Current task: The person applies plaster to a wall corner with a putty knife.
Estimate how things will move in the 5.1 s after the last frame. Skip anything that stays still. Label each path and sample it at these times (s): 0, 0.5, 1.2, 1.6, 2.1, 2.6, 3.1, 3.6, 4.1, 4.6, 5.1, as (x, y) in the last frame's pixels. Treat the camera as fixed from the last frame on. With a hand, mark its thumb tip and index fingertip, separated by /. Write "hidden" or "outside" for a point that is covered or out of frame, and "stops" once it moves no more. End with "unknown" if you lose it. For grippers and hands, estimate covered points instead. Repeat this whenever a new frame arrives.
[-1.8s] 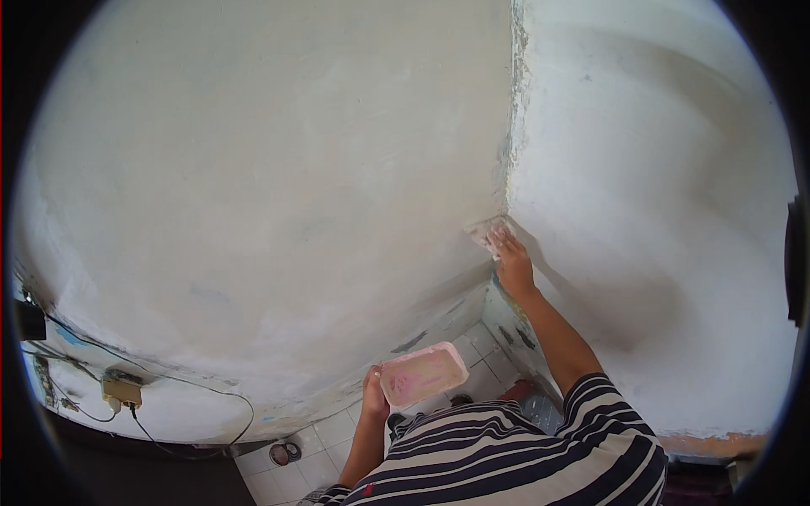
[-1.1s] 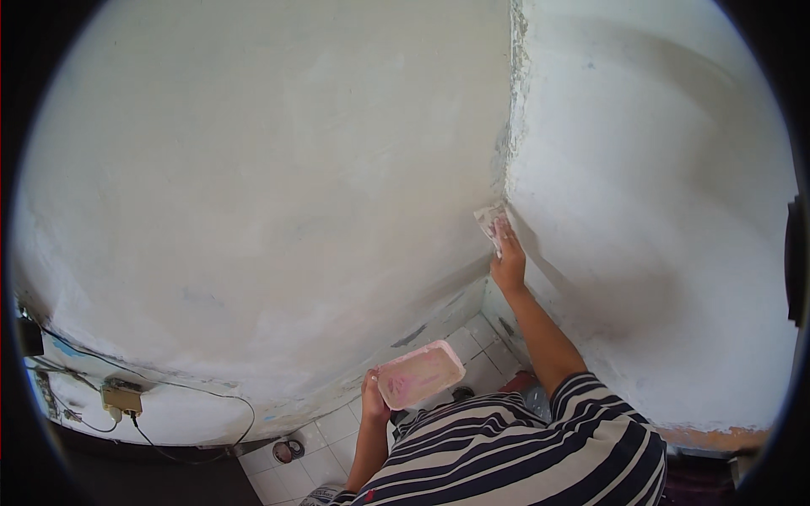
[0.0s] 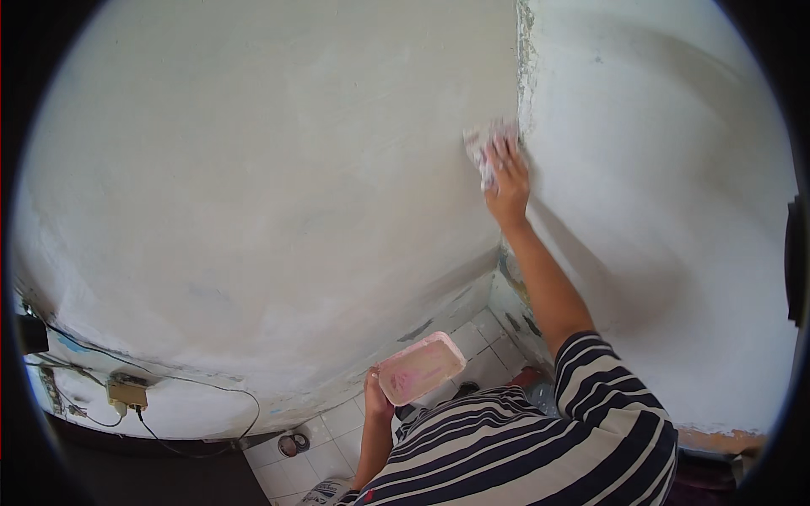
pink plastic plaster tub: (420, 368) (427, 367) (422, 369) (419, 372) (423, 365) (417, 365) (414, 365) (360, 391) (333, 410) (322, 427) (318, 433)
plaster-covered red putty knife: (489, 145) (493, 113) (501, 158) (489, 220) (489, 130) (507, 266) (452, 316) (370, 416) (376, 440) (361, 411) (365, 413)
left hand: (372, 367)/(391, 359) (378, 364)/(392, 360) (375, 366)/(391, 360) (373, 371)/(387, 365) (375, 362)/(394, 355) (370, 367)/(381, 366) (368, 358)/(374, 363) (324, 397)/(332, 402) (295, 422)/(307, 428) (312, 434)/(303, 434) (319, 440)/(303, 438)
right hand: (495, 176)/(487, 145) (507, 156)/(496, 112) (508, 196)/(505, 162) (501, 243)/(496, 216) (501, 161)/(501, 125) (509, 283)/(509, 278) (466, 325)/(465, 312) (398, 423)/(372, 417) (405, 447)/(380, 444) (387, 411)/(362, 410) (393, 412)/(364, 409)

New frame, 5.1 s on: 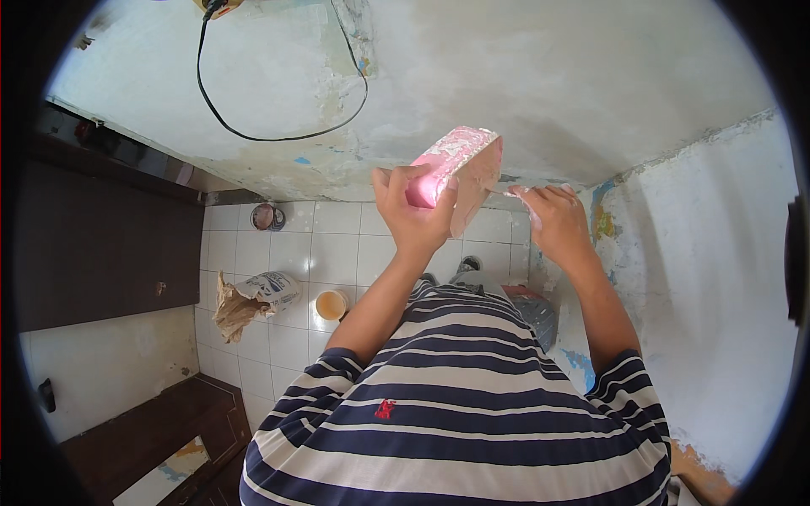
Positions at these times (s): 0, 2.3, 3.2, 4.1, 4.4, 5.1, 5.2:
pink plastic plaster tub: (458, 176) (488, 189) (496, 186) (500, 187) (506, 185) stops
plaster-covered red putty knife: (509, 194) (679, 107) (733, 109) (670, 134) (717, 105) (691, 121) (671, 133)
left hand: (453, 184)/(427, 172) (455, 165)/(449, 177) (466, 161)/(461, 172) (469, 157)/(464, 169) (478, 156)/(471, 166) stops
right hand: (537, 211)/(518, 188) (657, 108)/(680, 100) (713, 121)/(731, 108) (662, 152)/(672, 127) (704, 119)/(718, 103) (674, 130)/(689, 112) (660, 149)/(673, 128)

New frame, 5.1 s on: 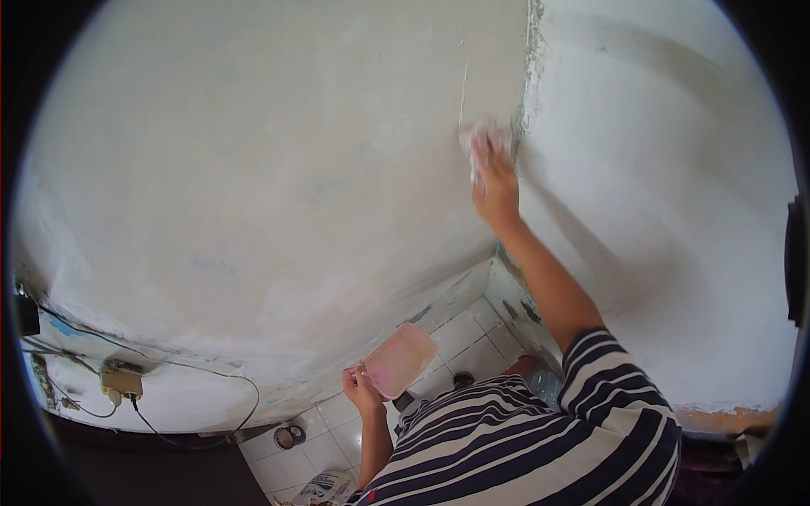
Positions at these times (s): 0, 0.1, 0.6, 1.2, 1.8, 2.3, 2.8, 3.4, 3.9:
plaster-covered red putty knife: (485, 143) (480, 179) (474, 165) (466, 180) (461, 182) (449, 179) (459, 145) (448, 164) (456, 159)
right hand: (481, 171)/(471, 142) (487, 203)/(475, 177) (478, 199)/(464, 171) (473, 211)/(458, 183) (472, 210)/(455, 184) (450, 212)/(440, 184) (457, 176)/(444, 148) (449, 195)/(433, 172) (451, 192)/(438, 168)

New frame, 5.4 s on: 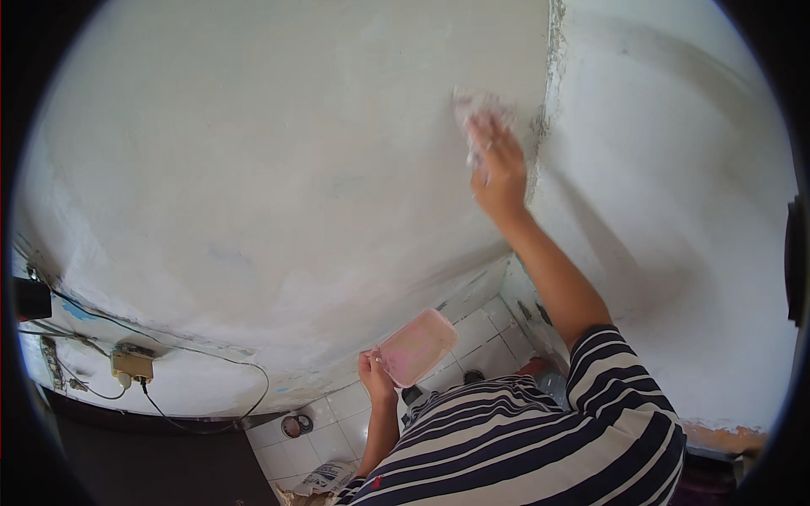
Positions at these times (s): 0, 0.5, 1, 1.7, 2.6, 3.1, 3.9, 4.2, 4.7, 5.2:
plaster-covered red putty knife: (481, 115) (522, 67) (501, 134) (520, 131) (514, 97) (546, 112) (529, 34) (517, 149) (527, 45) (526, 232)
right hand: (480, 155)/(467, 125) (534, 103)/(526, 64) (507, 162)/(498, 133) (528, 158)/(515, 124) (529, 129)/(515, 95) (550, 147)/(552, 105) (545, 83)/(543, 37) (527, 181)/(522, 148) (544, 87)/(536, 44) (526, 251)/(526, 235)

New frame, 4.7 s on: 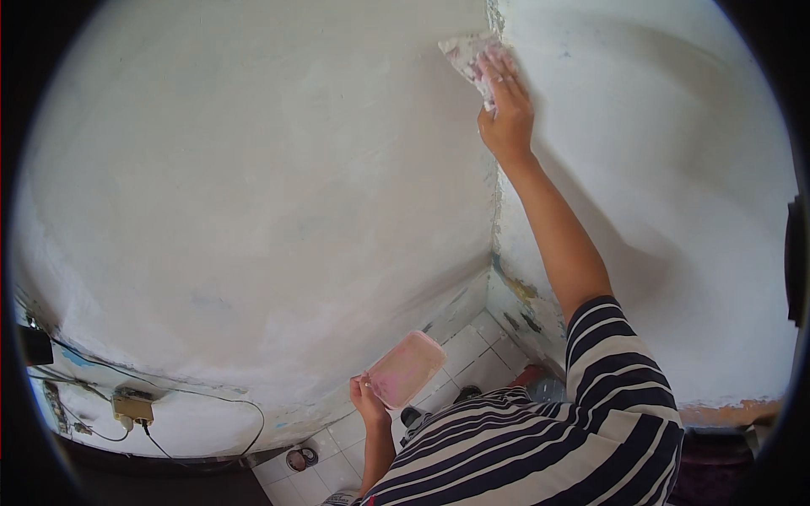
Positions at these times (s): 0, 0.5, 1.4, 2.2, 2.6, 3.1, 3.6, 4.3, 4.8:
pink plastic plaster tub: (405, 368) (406, 374) (363, 384) (312, 426) (314, 433) (318, 432) (318, 438) (324, 434) (338, 423)
plaster-covered red putty knife: (473, 61) (501, 244) (377, 404) (351, 410) (349, 419) (354, 445) (352, 426) (366, 446) (388, 432)
left hand: (363, 374)/(369, 382) (365, 380)/(371, 387) (339, 390)/(336, 393) (313, 439)/(297, 438) (318, 444)/(300, 443) (327, 445)/(310, 444) (336, 450)/(313, 449) (339, 445)/(317, 445) (349, 429)/(327, 430)
right hand: (496, 100)/(481, 58) (503, 263)/(501, 247) (408, 413)/(381, 404) (371, 406)/(358, 406) (366, 416)/(350, 416) (361, 442)/(344, 432) (365, 423)/(350, 415) (368, 438)/(345, 433) (386, 426)/(365, 418)

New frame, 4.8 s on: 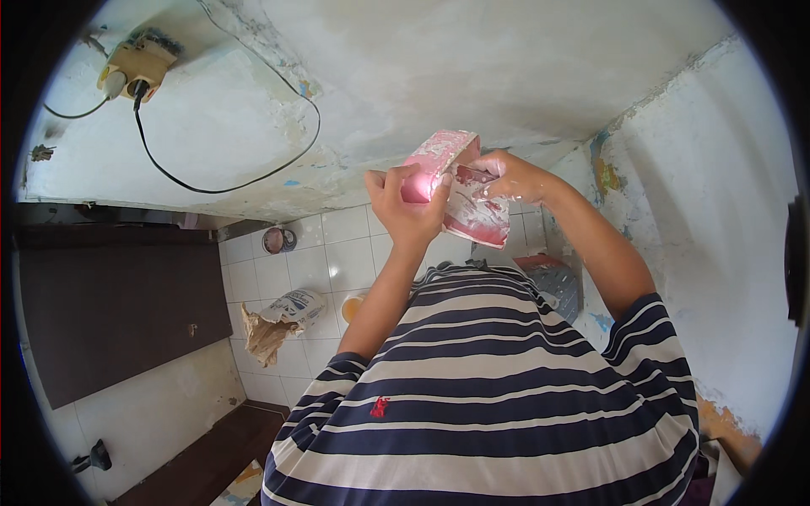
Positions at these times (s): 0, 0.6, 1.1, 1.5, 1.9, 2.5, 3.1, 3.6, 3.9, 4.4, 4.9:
pink plastic plaster tub: (438, 164) (478, 160) (518, 150) (511, 157) (503, 158) (510, 159) (512, 158) (507, 158) (503, 158) (500, 161) (502, 165)
plaster-covered red putty knife: (478, 209) (570, 141) (683, 67) (662, 7) (705, 21) hidden hidden hidden (608, 42) (624, 15) (626, 4)
left hand: (446, 180)/(417, 169) (441, 153)/(433, 160) (478, 131)/(473, 135) (475, 138)/(468, 142) (470, 143)/(463, 148) (476, 144)/(469, 149) (474, 142)/(468, 146) (473, 145)/(466, 149) (466, 142)/(460, 149) (465, 146)/(459, 152) (468, 150)/(461, 154)
right hand: (483, 199)/(457, 181) (590, 149)/(570, 119) (688, 91)/(690, 73) (646, 20)/(653, 0) unknown

